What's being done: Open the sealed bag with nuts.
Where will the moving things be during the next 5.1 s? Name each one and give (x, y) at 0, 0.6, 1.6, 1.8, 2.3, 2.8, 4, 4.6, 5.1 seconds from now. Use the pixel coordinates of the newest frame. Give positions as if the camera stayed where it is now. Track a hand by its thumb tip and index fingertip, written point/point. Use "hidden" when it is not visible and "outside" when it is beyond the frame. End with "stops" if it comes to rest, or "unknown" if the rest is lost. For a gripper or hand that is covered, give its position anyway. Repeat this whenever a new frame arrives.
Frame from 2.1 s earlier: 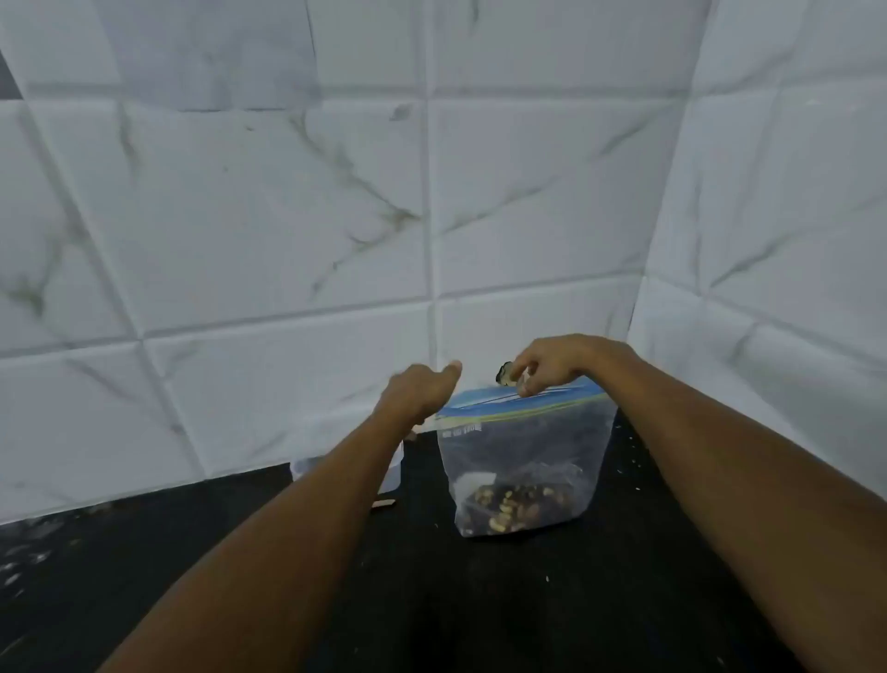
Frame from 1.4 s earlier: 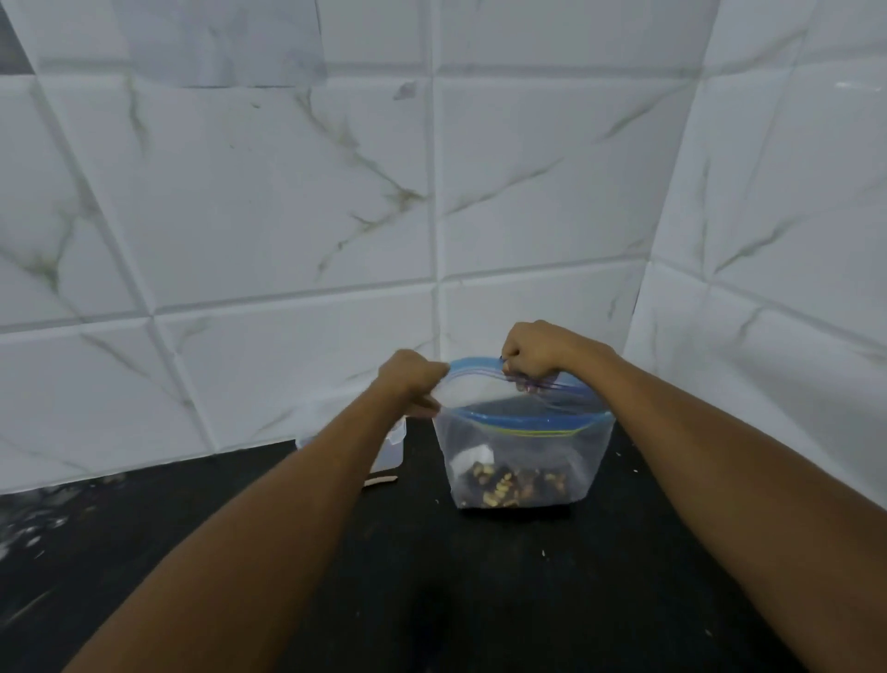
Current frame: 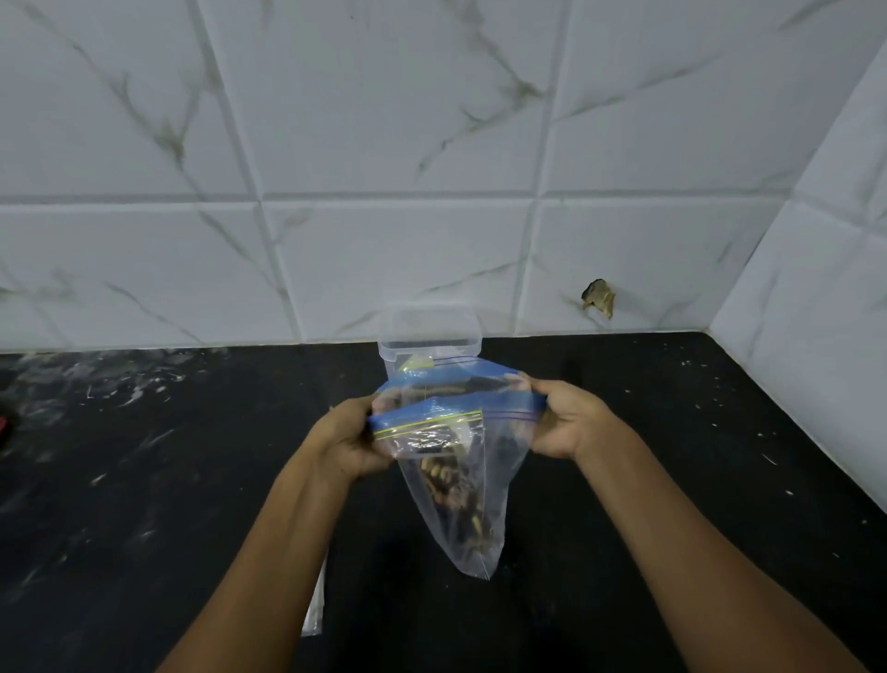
large blue-zip bag of nuts: (457, 458) (461, 464) (447, 452) (443, 460) (447, 478) (457, 480) (443, 488) (460, 463) (456, 486)
left hand: (399, 403)/(410, 400) (403, 332)/(398, 376) (373, 414)/(385, 403) (382, 419)/(373, 405) (405, 431)/(419, 427) (427, 478)/(400, 485) (424, 446)/(402, 510) (385, 432)/(404, 424) (377, 434)/(376, 448)
right hand: (512, 384)/(501, 385) (493, 343)/(495, 363) (508, 399)/(494, 397) (518, 430)/(513, 417) (468, 422)/(474, 373) (489, 391)/(477, 407) (437, 448)/(440, 441) (517, 403)/(499, 408) (481, 421)/(482, 396)

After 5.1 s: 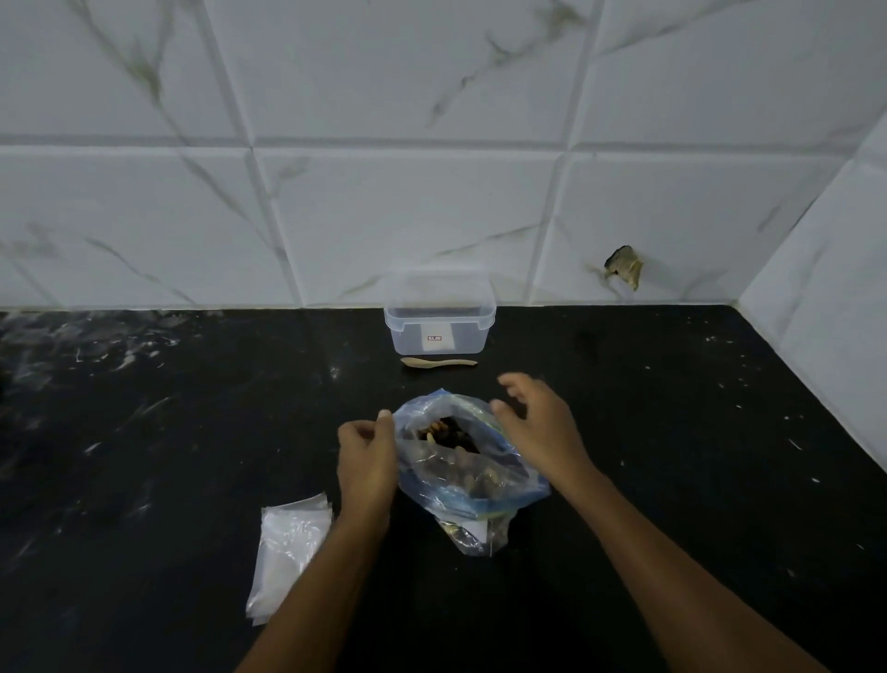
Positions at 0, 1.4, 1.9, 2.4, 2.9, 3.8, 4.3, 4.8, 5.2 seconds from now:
large blue-zip bag of nuts: (468, 469) (470, 482) (478, 483) (476, 468) (471, 478) (479, 469) (475, 474) (483, 451) (485, 458)
left hand: (384, 413)/(383, 427) (424, 425)/(421, 422) (426, 456)/(413, 455) (414, 428)/(435, 434) (452, 469)/(440, 525) (420, 455)/(430, 460) (473, 468)/(445, 513) (425, 442)/(431, 438) (420, 448)/(422, 445)
right hand: (496, 401)/(498, 374) (502, 430)/(500, 396) (499, 417)/(489, 430) (522, 415)/(523, 424) (461, 439)/(466, 418) (545, 458)/(534, 457) (477, 421)/(478, 407) (536, 416)/(529, 434) (547, 427)/(535, 431)

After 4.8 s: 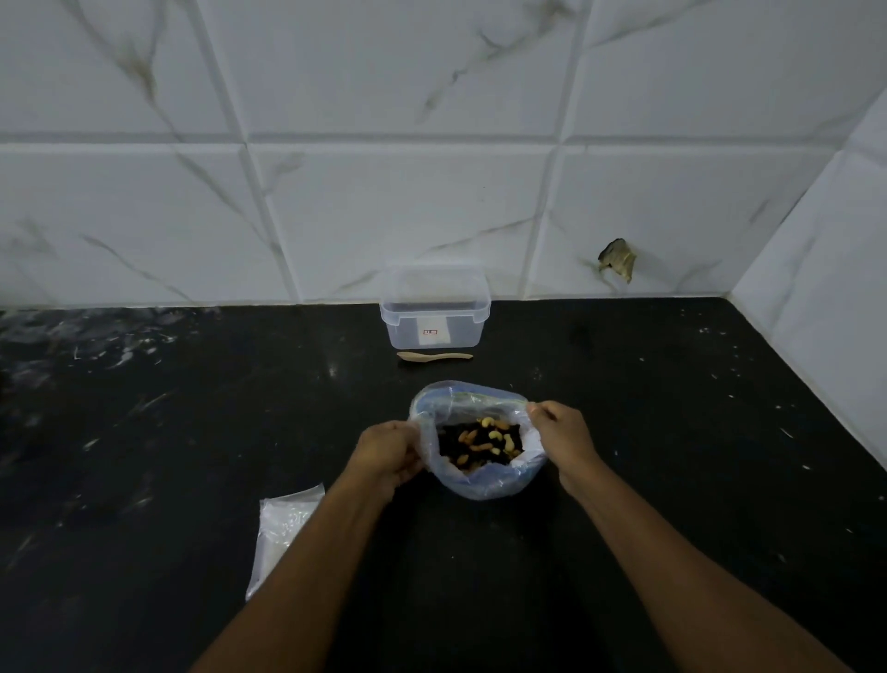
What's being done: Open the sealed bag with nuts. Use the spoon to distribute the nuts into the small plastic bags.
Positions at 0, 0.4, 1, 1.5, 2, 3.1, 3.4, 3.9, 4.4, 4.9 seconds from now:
large blue-zip bag of nuts: (478, 441) (481, 449) (483, 455) (484, 459) (489, 463) (495, 458) stops
small clear plastic bag: (283, 534) (283, 534) (283, 534) (283, 534) (283, 534) (283, 534) (280, 561) (278, 559) (275, 559) (303, 475)
left hand: (421, 433)/(426, 429) (416, 440)/(419, 437) (429, 413)/(428, 422) (477, 484)/(451, 439) (464, 481)/(449, 422) (290, 511)/(280, 493) (286, 533)/(269, 508) (277, 530)/(268, 498) (273, 510)/(267, 494) (330, 421)/(332, 455)
right hand: (531, 406)/(523, 425) (541, 418)/(530, 422) (541, 412)/(532, 425) (481, 473)/(487, 431) (481, 488)/(487, 423) (352, 476)/(355, 482) (311, 522)/(322, 505) (324, 515)/(319, 503) (323, 506)/(318, 508) (341, 443)/(344, 444)

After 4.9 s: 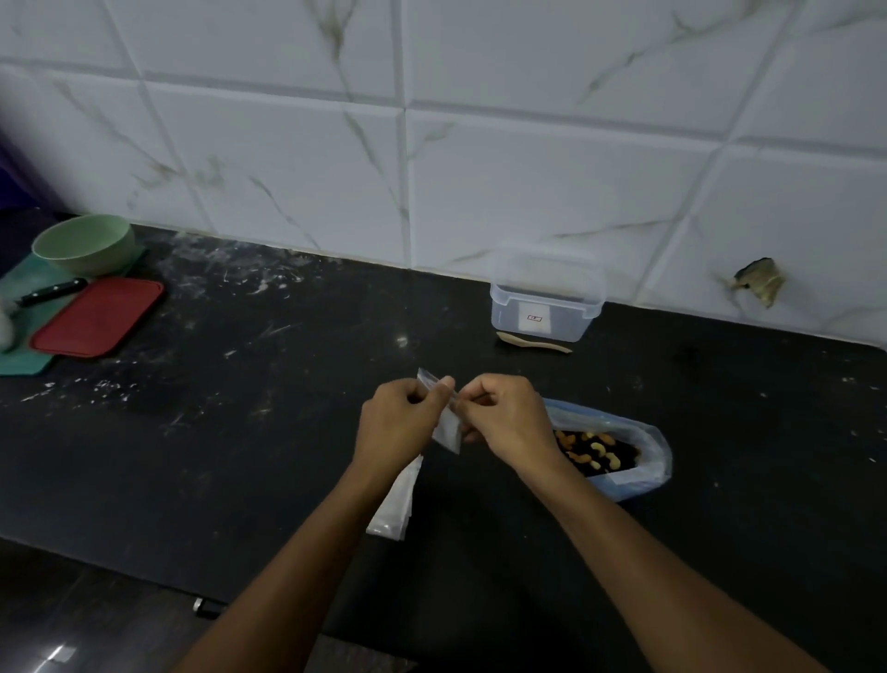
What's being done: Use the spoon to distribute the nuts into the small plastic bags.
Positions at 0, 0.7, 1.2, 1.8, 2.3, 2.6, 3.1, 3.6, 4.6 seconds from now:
small clear plastic bag: (442, 413) (552, 400) (547, 382) (536, 350) (531, 361) (544, 393) (556, 441) (551, 439) (574, 412)
small wooden spoon: (534, 343) (534, 343) (534, 343) (530, 339) (541, 342) (598, 382) (632, 442) (627, 439) (651, 406)
left hand: (446, 377)/(440, 409) (526, 392)/(516, 404) (570, 419)/(549, 344) (563, 389)/(540, 342) (555, 402)/(536, 348) (568, 433)/(548, 374) (578, 474)/(562, 413) (578, 467)/(557, 417) (597, 443)/(569, 390)
right hand: (452, 399)/(453, 401) (568, 390)/(571, 398) (560, 388)/(558, 384) (549, 345)/(544, 345) (562, 350)/(564, 351) (625, 381)/(620, 383) (648, 434)/(643, 441) (659, 426)/(644, 433) (699, 404)/(686, 406)

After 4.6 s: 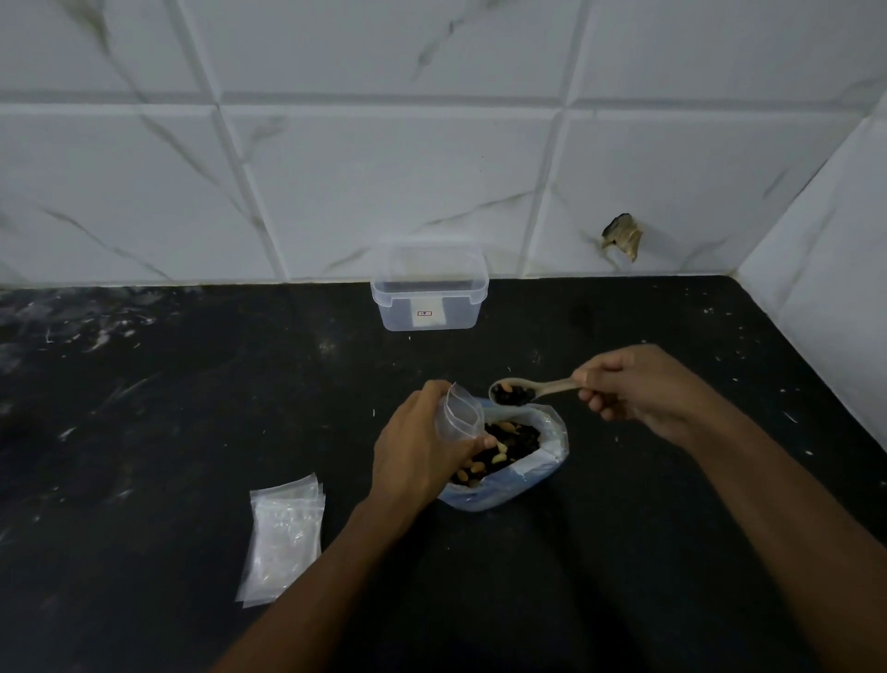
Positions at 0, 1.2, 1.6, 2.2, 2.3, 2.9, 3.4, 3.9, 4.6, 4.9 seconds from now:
small clear plastic bag: (459, 420) (435, 422) (430, 416) (469, 402) (475, 402) (441, 408) (437, 418) (446, 414) (470, 414) (468, 416)
small wooden spoon: (538, 389) (521, 433) (517, 439) (515, 377) (512, 379) (541, 402) (506, 442) (532, 435) (501, 404) (497, 408)
left hand: (493, 440)/(459, 390) (472, 435)/(444, 401) (466, 429)/(438, 396) (507, 422)/(475, 384) (512, 422)/(478, 383) (478, 421)/(451, 388) (469, 433)/(447, 396) (482, 431)/(457, 394) (500, 431)/(477, 401) (498, 433)/(474, 400)
right hand: (579, 378)/(568, 382) (529, 422)/(524, 425) (530, 428)/(524, 433) (553, 357)/(544, 367) (529, 355)/(519, 363) (567, 384)/(560, 390) (518, 430)/(512, 438) (560, 428)/(550, 435) (513, 404)/(508, 406) (517, 427)/(518, 427)

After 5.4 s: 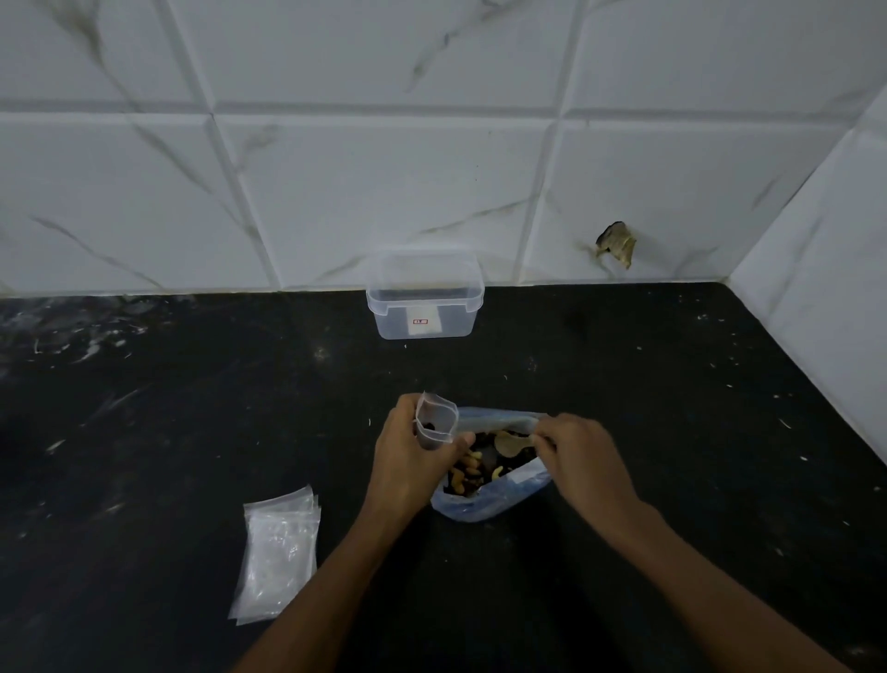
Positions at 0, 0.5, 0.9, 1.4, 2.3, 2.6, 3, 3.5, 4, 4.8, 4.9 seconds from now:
small clear plastic bag: (435, 423) (435, 424) (438, 422) (461, 418) (444, 417) (454, 423) (458, 448) (461, 457) (456, 460) (410, 451) (405, 451)
small wooden spoon: (524, 443) (516, 448) (525, 436) (476, 416) hidden hidden hidden hidden hidden (566, 462) (566, 462)
left hand: (470, 435)/(444, 405) (468, 436)/(442, 403) (471, 436)/(446, 405) (495, 434)/(469, 402) (481, 428)/(450, 401) (482, 439)/(459, 401) (435, 417)/(446, 419) (448, 426)/(457, 430) (436, 431)/(443, 438) (378, 425)/(389, 429) (374, 427)/(385, 428)
right hand: (534, 436)/(530, 445) (543, 442)/(535, 448) (561, 433)/(549, 435) (496, 428)/(497, 431) (464, 440)/(463, 431) (477, 425)/(465, 427) (482, 426)/(471, 419) (467, 430)/(463, 433) (480, 440)/(475, 442) (439, 430)/(438, 434) (431, 439)/(426, 433)

